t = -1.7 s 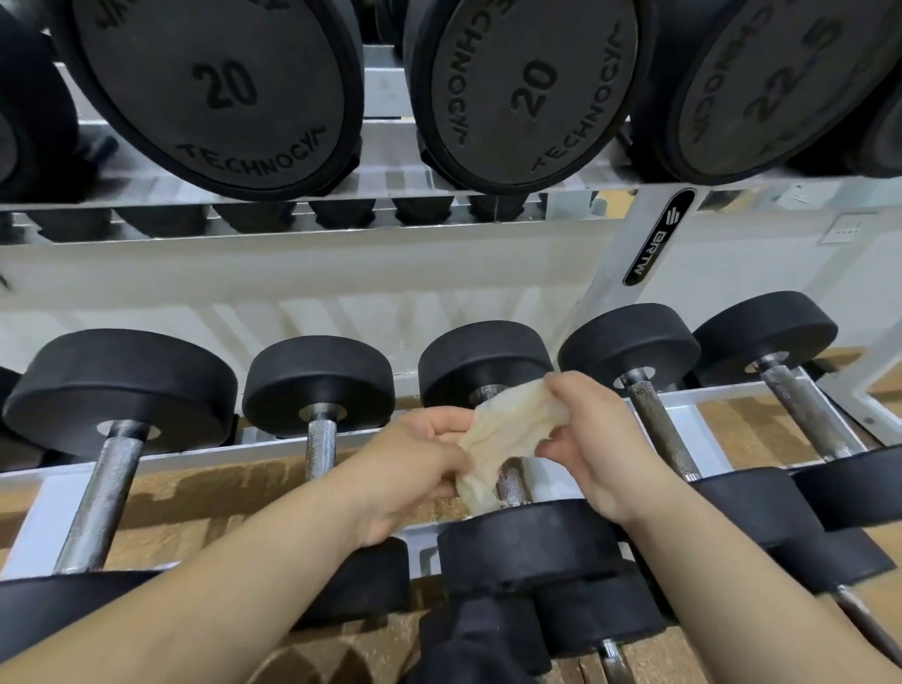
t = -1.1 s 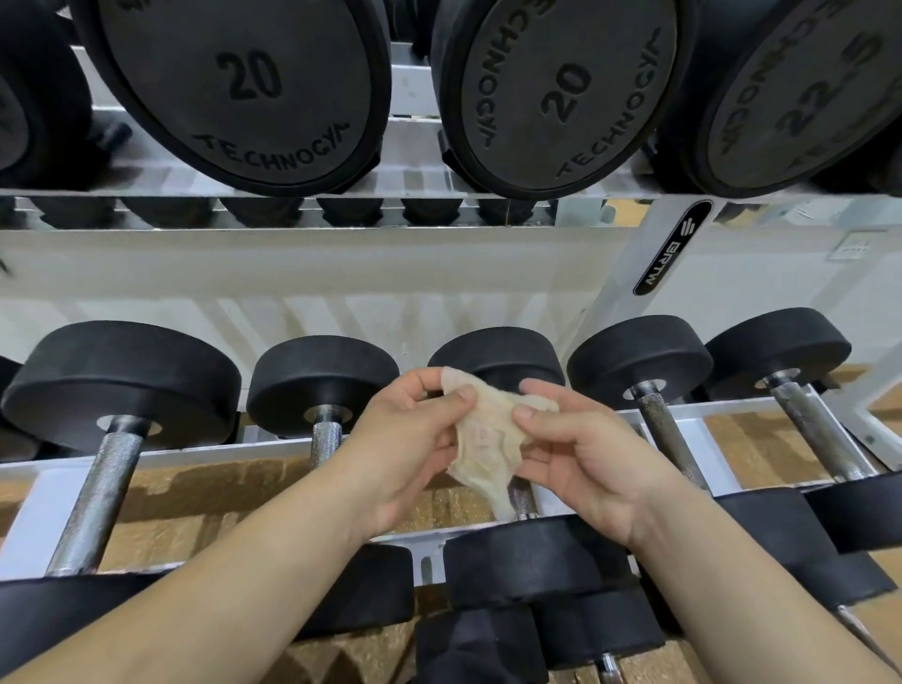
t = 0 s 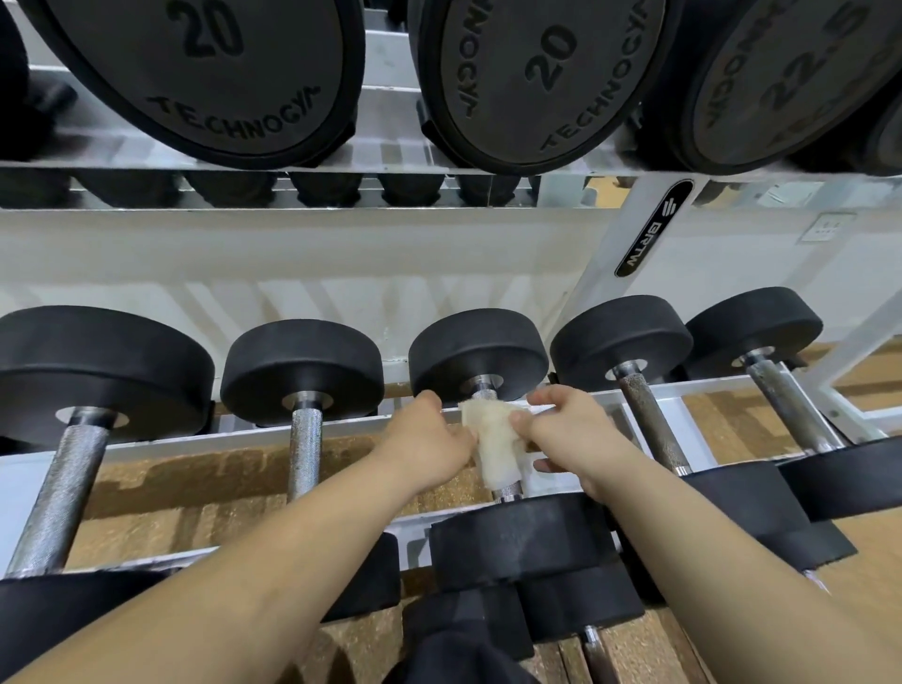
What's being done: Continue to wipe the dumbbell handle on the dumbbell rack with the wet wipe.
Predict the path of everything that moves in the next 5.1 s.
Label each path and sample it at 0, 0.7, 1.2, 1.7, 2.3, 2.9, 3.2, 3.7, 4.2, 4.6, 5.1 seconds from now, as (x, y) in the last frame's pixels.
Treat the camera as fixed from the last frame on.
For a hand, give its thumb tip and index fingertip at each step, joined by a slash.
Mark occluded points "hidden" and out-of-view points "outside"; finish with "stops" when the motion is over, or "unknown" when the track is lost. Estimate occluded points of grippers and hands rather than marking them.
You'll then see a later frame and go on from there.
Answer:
stained yellowish wet wipe: (495, 440) (482, 385) (502, 412) (513, 427) (536, 370) (511, 469) (506, 425) (480, 434) (649, 413) (667, 401) (673, 429)
left hand: (470, 427)/(450, 417) (500, 375)/(482, 395) (480, 385)/(493, 395) (515, 416)/(513, 412) (503, 383)/(536, 368) (496, 472)/(525, 460) (473, 447)/(520, 434) (484, 397)/(500, 412) (667, 378)/(658, 408) (673, 420)/(690, 420) (693, 426)/(690, 439)
right hand: (517, 417)/(526, 403) (545, 431)/(542, 419) (538, 434)/(535, 437) (543, 427)/(534, 426) (560, 404)/(545, 410) (574, 395)/(553, 409) (561, 401)/(541, 420) (553, 387)/(543, 399) (694, 415)/(690, 424) (701, 417)/(693, 415) (691, 412)/(683, 402)

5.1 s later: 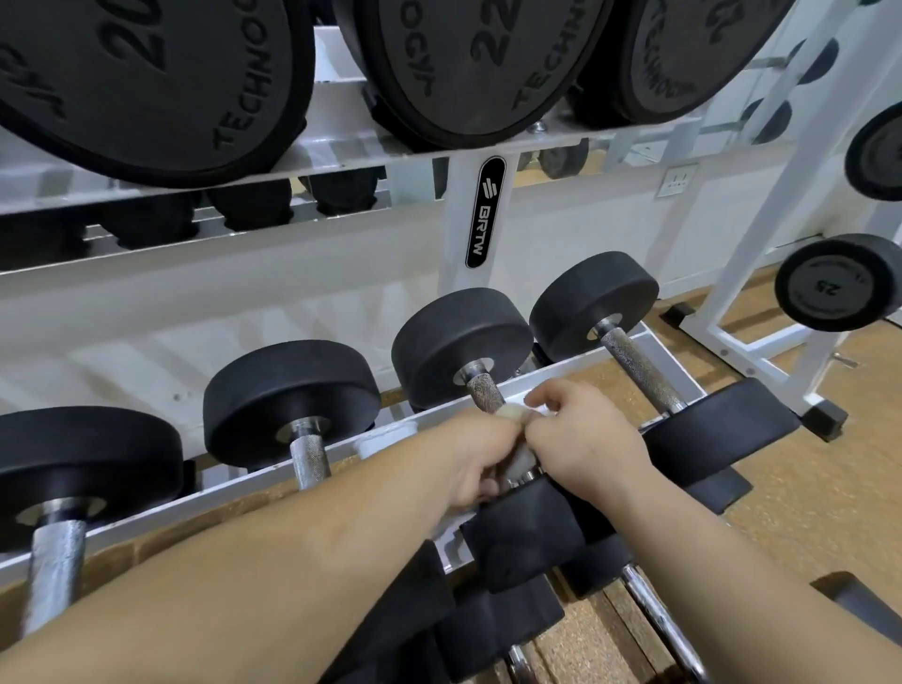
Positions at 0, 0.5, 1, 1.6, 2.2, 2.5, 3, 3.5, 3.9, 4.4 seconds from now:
stained yellowish wet wipe: (516, 430) (472, 422) (475, 376) (479, 387) (475, 395) (414, 400) (371, 442) (345, 424) (383, 466) (421, 464)
left hand: (535, 423)/(533, 437) (446, 391)/(460, 406) (428, 381)/(435, 388) (447, 388)/(458, 401) (446, 386)/(447, 396) (373, 328)/(372, 349) (283, 345)/(313, 335) (325, 356)/(371, 332) (286, 395)/(308, 372) (402, 499)/(433, 368)
right hand: (524, 410)/(522, 398) (478, 416)/(510, 417) (456, 384)/(465, 395) (468, 378)/(480, 416) (477, 388)/(491, 403) (466, 420)/(450, 402) (415, 477)/(395, 470) (391, 394)/(325, 429) (443, 411)/(395, 417) (452, 366)/(384, 402)

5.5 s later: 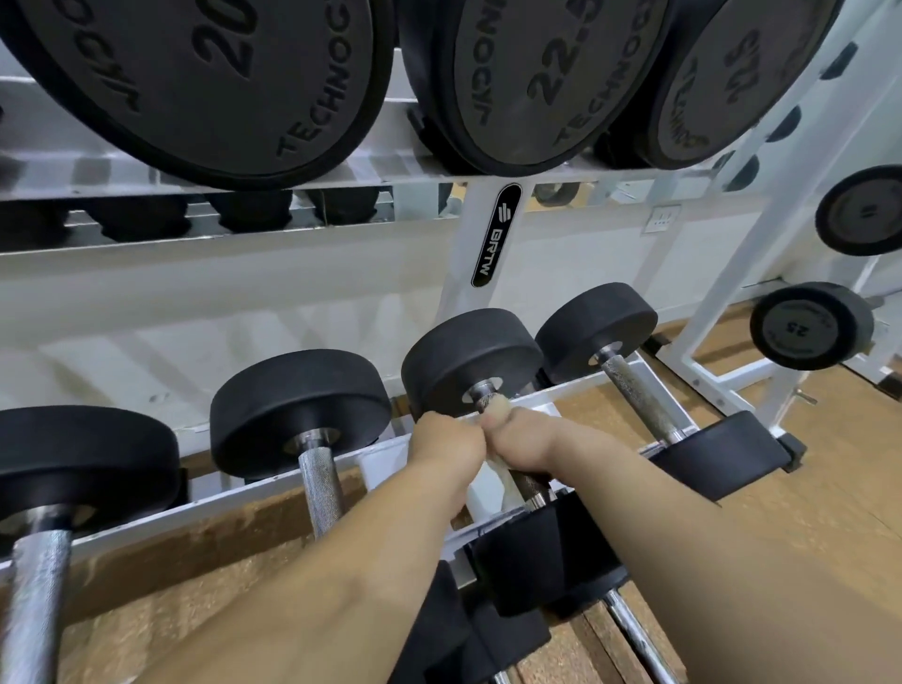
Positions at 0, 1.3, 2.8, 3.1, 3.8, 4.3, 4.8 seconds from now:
stained yellowish wet wipe: (492, 410) (500, 443) (504, 463) (507, 427) (483, 434) (487, 408) (499, 431)
left hand: (470, 431)/(464, 426) (496, 443)/(512, 435) (469, 443)/(473, 457) (480, 386)/(502, 429) (470, 422)/(481, 426) (494, 401)/(498, 424) (479, 396)/(485, 396)
right hand: (478, 414)/(491, 432) (477, 429)/(484, 449) (513, 460)/(522, 470) (502, 404)/(486, 422) (527, 409)/(517, 409) (532, 418)/(555, 433) (548, 437)/(553, 442)

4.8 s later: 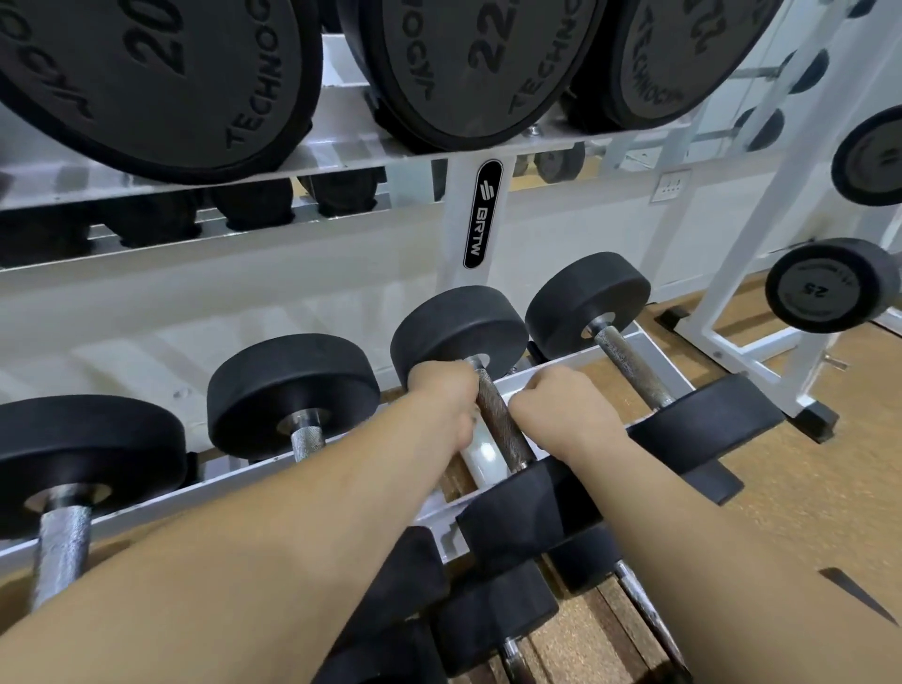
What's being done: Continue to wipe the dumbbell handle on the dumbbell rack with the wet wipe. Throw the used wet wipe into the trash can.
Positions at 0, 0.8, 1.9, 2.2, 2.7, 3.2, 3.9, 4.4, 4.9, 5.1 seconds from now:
stained yellowish wet wipe: (486, 404) (507, 443) (525, 434) (530, 432) (457, 455) (359, 421) hidden hidden hidden hidden
left hand: (465, 372)/(470, 372) (490, 431)/(501, 437) (478, 395)/(499, 399) (489, 425)/(520, 423) (429, 450)/(427, 482) (245, 404)/(267, 396) unknown
right hand: (528, 407)/(534, 411) (522, 410)/(527, 417) (531, 399)/(526, 407) (542, 392)/(533, 398) (527, 385)/(538, 403) (388, 368)/(391, 373) unknown

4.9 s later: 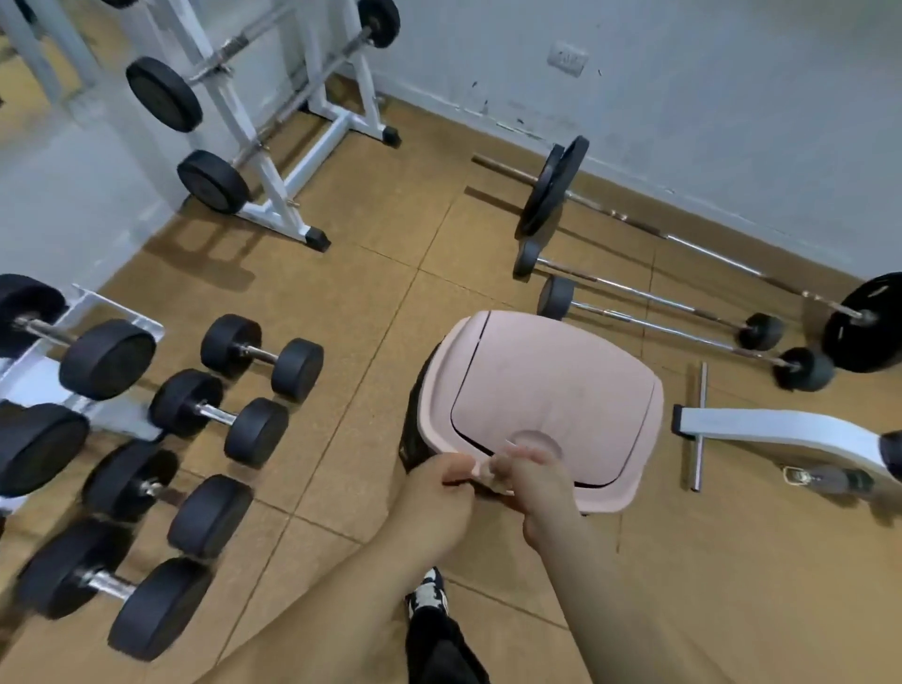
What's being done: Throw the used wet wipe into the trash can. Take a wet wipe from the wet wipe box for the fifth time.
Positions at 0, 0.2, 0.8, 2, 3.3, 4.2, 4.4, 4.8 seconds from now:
stained yellowish wet wipe: (488, 474) (522, 432) (511, 407) hidden hidden hidden hidden hidden
pink trash can lid: (552, 395) (555, 390) (571, 343) hidden hidden hidden hidden hidden
left hand: (463, 493)/(483, 473) (495, 446)/(501, 428) (492, 428)/(494, 414) unknown
right hand: (492, 476)/(492, 464) (525, 440)/(527, 436) (524, 437)/(521, 442) unknown

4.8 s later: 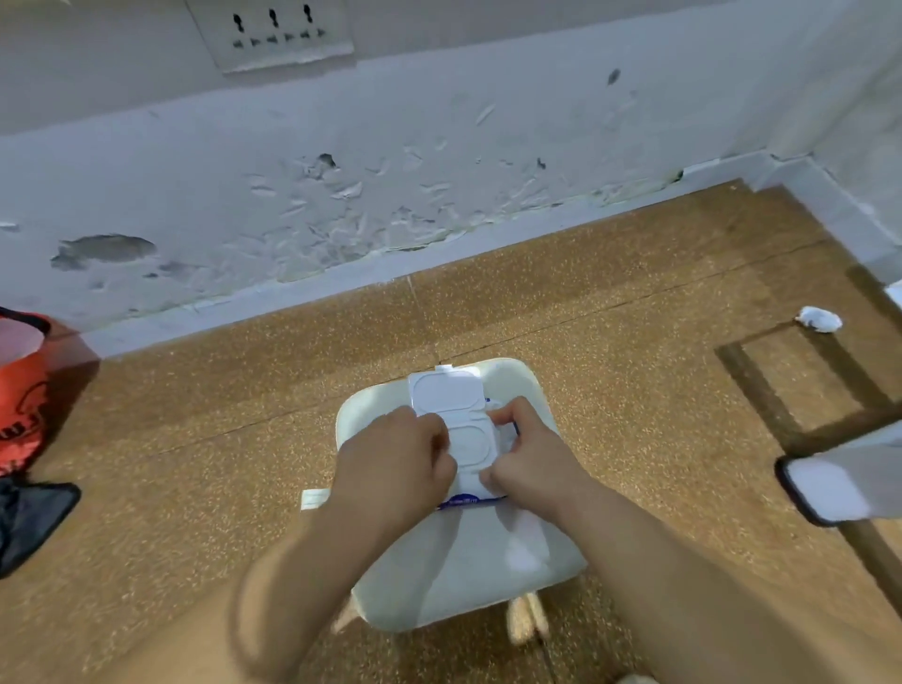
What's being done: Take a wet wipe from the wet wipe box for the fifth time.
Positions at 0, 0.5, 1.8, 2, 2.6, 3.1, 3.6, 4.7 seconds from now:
clean white wet wipe: hidden hidden (444, 436) (452, 439) (448, 437) (452, 435) (447, 439) (400, 382)
left hand: (443, 442)/(443, 439) (453, 429)/(445, 446) (421, 412)/(426, 418) (461, 442)/(464, 419) (432, 413)/(436, 429) (462, 402)/(440, 394) (425, 424)/(431, 416) (358, 281)/(376, 295)
right hand: (498, 473)/(491, 427) (473, 465)/(491, 430) (466, 450)/(464, 410) (463, 449)/(466, 417) (467, 449)/(466, 410) (468, 452)/(471, 420) (468, 450)/(467, 411) (461, 499)/(458, 408)

